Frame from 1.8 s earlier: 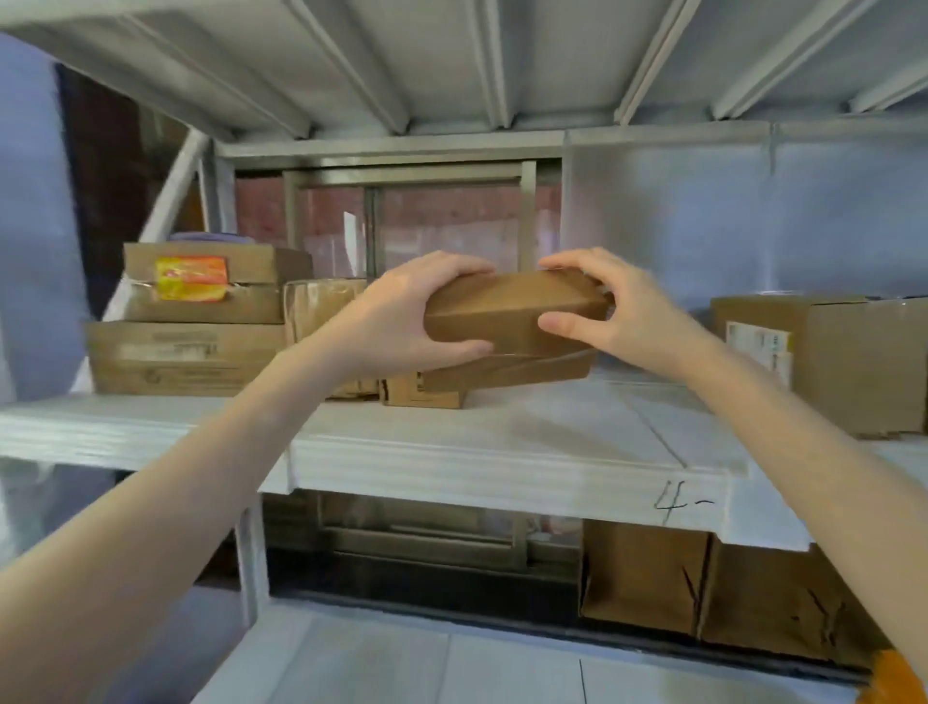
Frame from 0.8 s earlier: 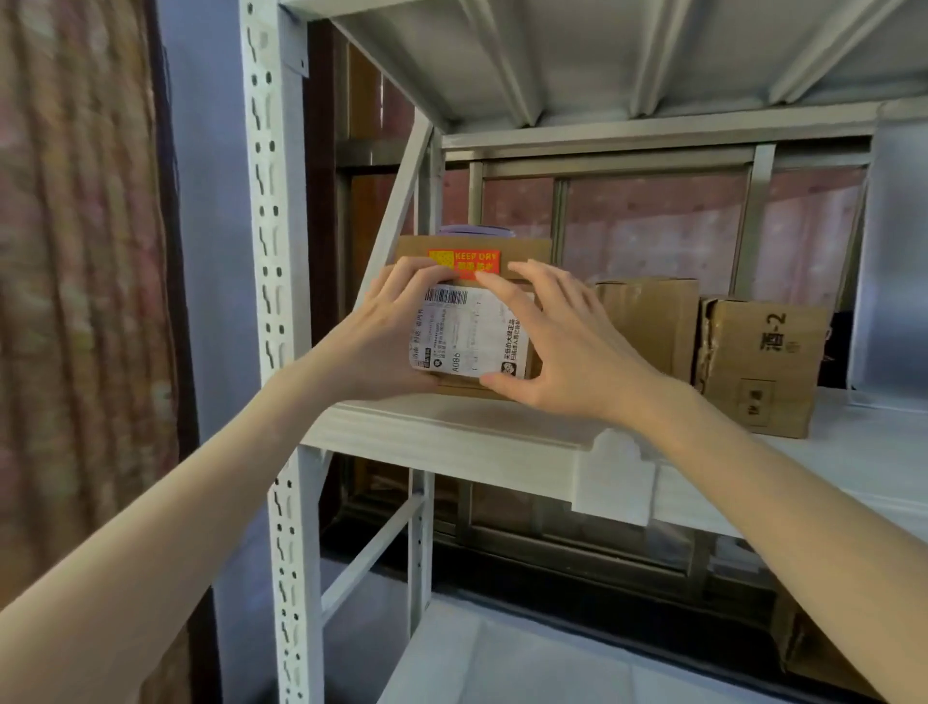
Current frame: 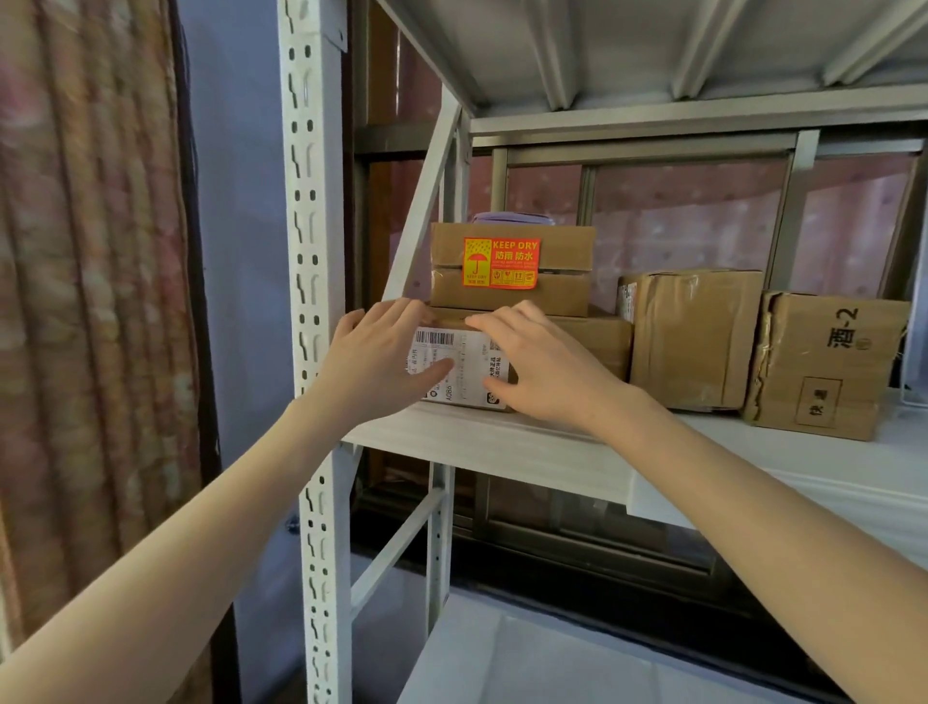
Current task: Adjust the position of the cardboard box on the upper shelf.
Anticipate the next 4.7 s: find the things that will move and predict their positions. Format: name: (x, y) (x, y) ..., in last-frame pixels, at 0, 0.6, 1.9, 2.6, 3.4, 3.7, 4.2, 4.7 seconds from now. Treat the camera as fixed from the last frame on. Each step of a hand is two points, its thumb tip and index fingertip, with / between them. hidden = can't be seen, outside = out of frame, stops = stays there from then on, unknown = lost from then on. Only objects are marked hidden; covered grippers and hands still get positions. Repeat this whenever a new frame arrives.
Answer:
small cardboard box with white label: (455, 366) (427, 358) stops
small labeled cardboard box with handwriting: hidden hidden outside outside outside outside (704, 320) (624, 366)
left hand: (454, 355)/(432, 313) (755, 379)/(727, 280) outside outside outside outside (660, 379)/(644, 250) (592, 411)/(594, 312)
right hand: (481, 374)/(463, 307) (778, 357)/(781, 263) outside outside outside outside (721, 355)/(759, 226) (646, 393)/(651, 315)

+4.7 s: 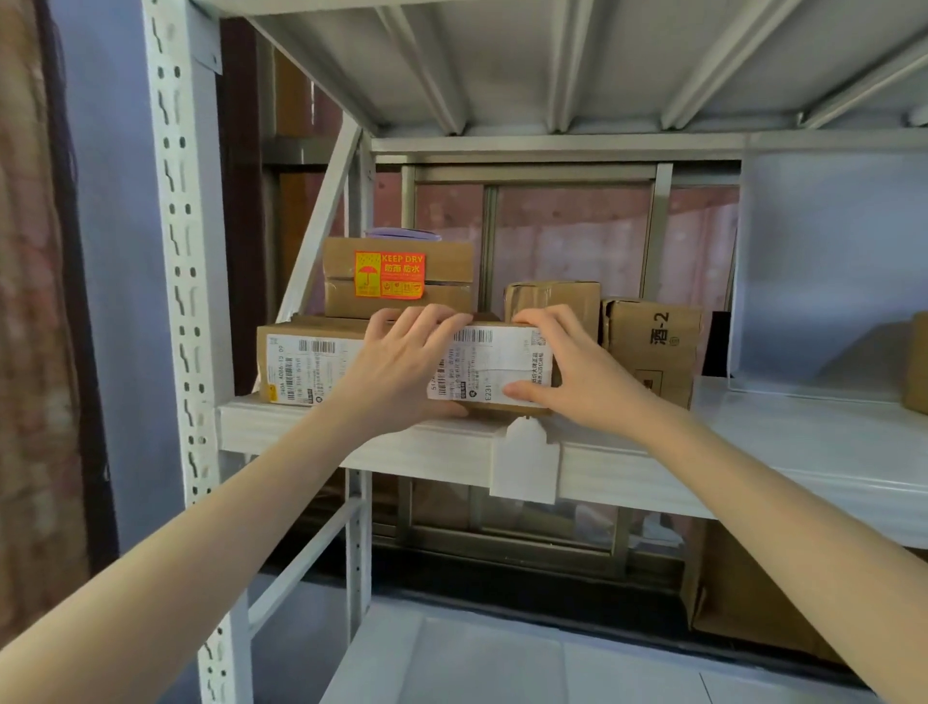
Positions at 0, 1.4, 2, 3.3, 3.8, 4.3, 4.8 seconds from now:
small labeled cardboard box with handwriting: (486, 366) (460, 377) stops
larger cardboard box with shipping label: (916, 364) (916, 364) (916, 364) (828, 284) (568, 218) (392, 237) (381, 263)
left hand: (463, 407)/(461, 319) outside outside (891, 385)/outside (580, 299)/(545, 68) (359, 268)/(270, 133) (353, 284)/(279, 177)
right hand: (502, 389)/(506, 320) outside outside outside (708, 171)/(695, 131) (450, 178)/(478, 142) (443, 207)/(465, 174)

